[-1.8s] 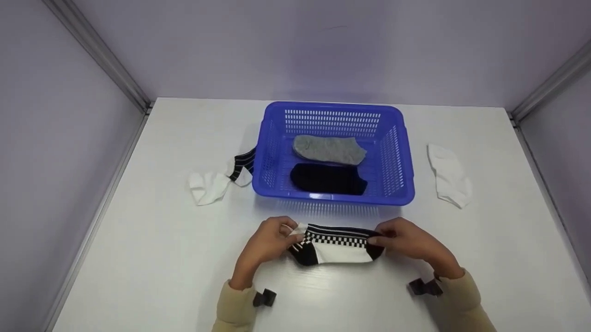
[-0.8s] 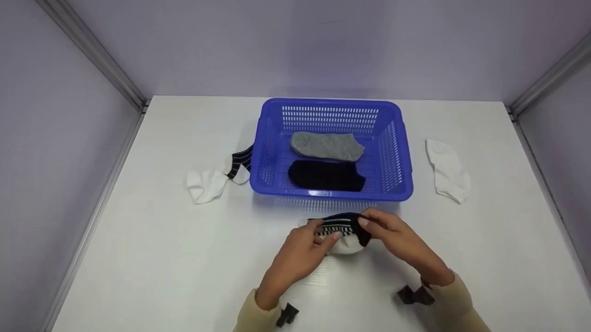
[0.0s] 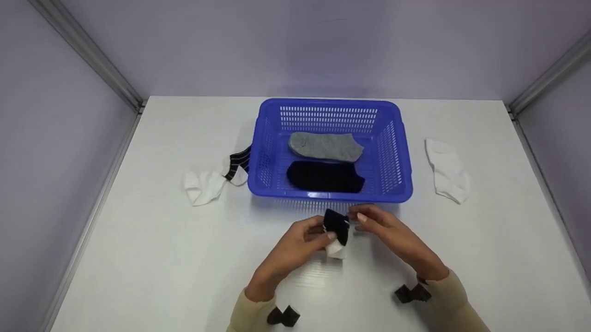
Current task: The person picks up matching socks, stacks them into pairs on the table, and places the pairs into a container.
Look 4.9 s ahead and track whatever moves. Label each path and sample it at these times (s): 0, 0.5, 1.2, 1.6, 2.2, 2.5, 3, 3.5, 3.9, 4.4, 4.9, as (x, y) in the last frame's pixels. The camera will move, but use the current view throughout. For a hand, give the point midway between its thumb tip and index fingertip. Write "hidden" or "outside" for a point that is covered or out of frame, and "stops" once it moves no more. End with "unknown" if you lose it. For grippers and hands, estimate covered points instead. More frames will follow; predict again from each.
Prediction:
left hand: (337, 226) (326, 220) (309, 221) (303, 230) (310, 222) (314, 233) (312, 235) (307, 233) (284, 219) (247, 195) (228, 166)
right hand: (353, 212) (346, 227) (365, 227) (363, 229) (364, 233) (363, 237) (357, 238) (349, 237) (322, 237) (266, 223) (243, 186)

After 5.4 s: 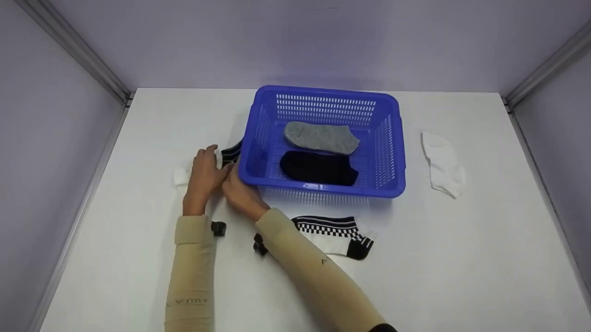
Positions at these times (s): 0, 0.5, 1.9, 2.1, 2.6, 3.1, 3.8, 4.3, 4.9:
black sock with thin white stripes: (230, 156) (227, 166) (309, 230) (320, 231) (323, 232) (329, 237) (329, 228) (328, 234) (328, 235)
left hand: (226, 154) (224, 161) (301, 224) (311, 226) (307, 224) (320, 228) (307, 215) (300, 219) (297, 224)
right hand: (236, 172) (233, 168) (320, 223) (333, 223) (352, 213) (345, 212) (356, 229) (356, 225) (361, 224)

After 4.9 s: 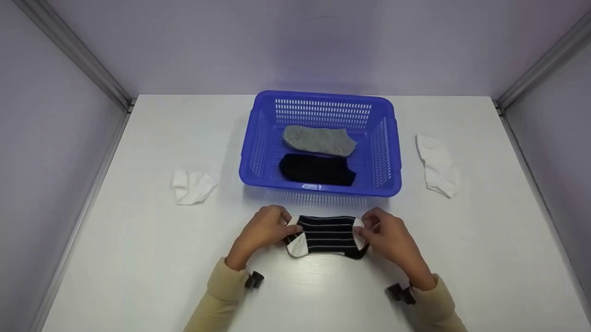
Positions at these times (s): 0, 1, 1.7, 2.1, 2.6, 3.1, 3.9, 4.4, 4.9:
black sock with thin white stripes: (327, 234) (325, 230) (341, 228) (342, 227) (329, 236) (324, 235) (325, 240) (326, 229) (327, 231)
left hand: (296, 225) (315, 218) (322, 208) (322, 209) (306, 217) (297, 222) (304, 229) (307, 217) (300, 220)
right hand: (359, 224) (340, 220) (347, 214) (357, 213) (356, 218) (352, 223) (352, 234) (352, 221) (364, 226)

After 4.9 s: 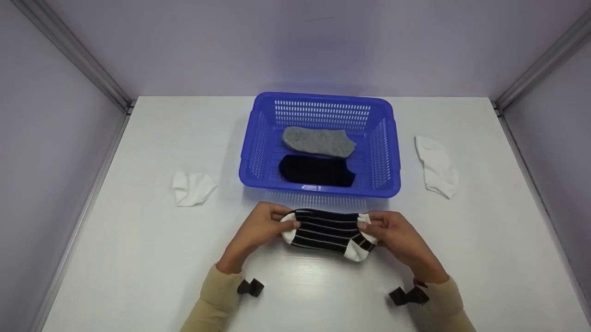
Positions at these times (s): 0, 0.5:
black sock with thin white stripes: (327, 231) (333, 211)
left hand: (300, 221) (301, 196)
right hand: (364, 227) (367, 203)

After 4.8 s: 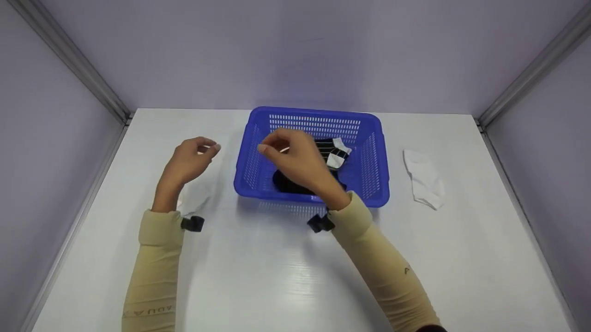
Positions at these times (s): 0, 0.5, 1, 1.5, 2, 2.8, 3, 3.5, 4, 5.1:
white ankle sock: (193, 199) (193, 199) (193, 199) (184, 208) (201, 213) (280, 251) (302, 254) (320, 254) (321, 253) (314, 252)
left hand: (220, 145) (184, 156) (172, 181) (181, 191) (206, 195) (269, 227) (287, 237) (301, 239) (301, 230) (295, 249)
right hand: (262, 148) (204, 207) (208, 192) (205, 204) (217, 208) (287, 242) (313, 245) (338, 240) (342, 242) (336, 261)

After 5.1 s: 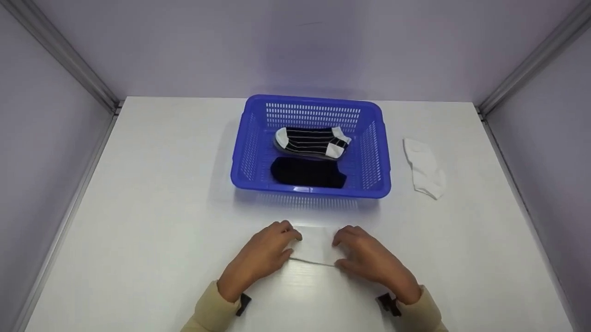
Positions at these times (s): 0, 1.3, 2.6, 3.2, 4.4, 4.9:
white ankle sock: (315, 245) (315, 238) (317, 239) (316, 238) (316, 237) (333, 239)
left hand: (295, 241) (285, 240) (293, 225) (286, 228) (293, 236) (325, 236)
right hand: (336, 253) (346, 246) (344, 220) (347, 224) (340, 239) (355, 225)

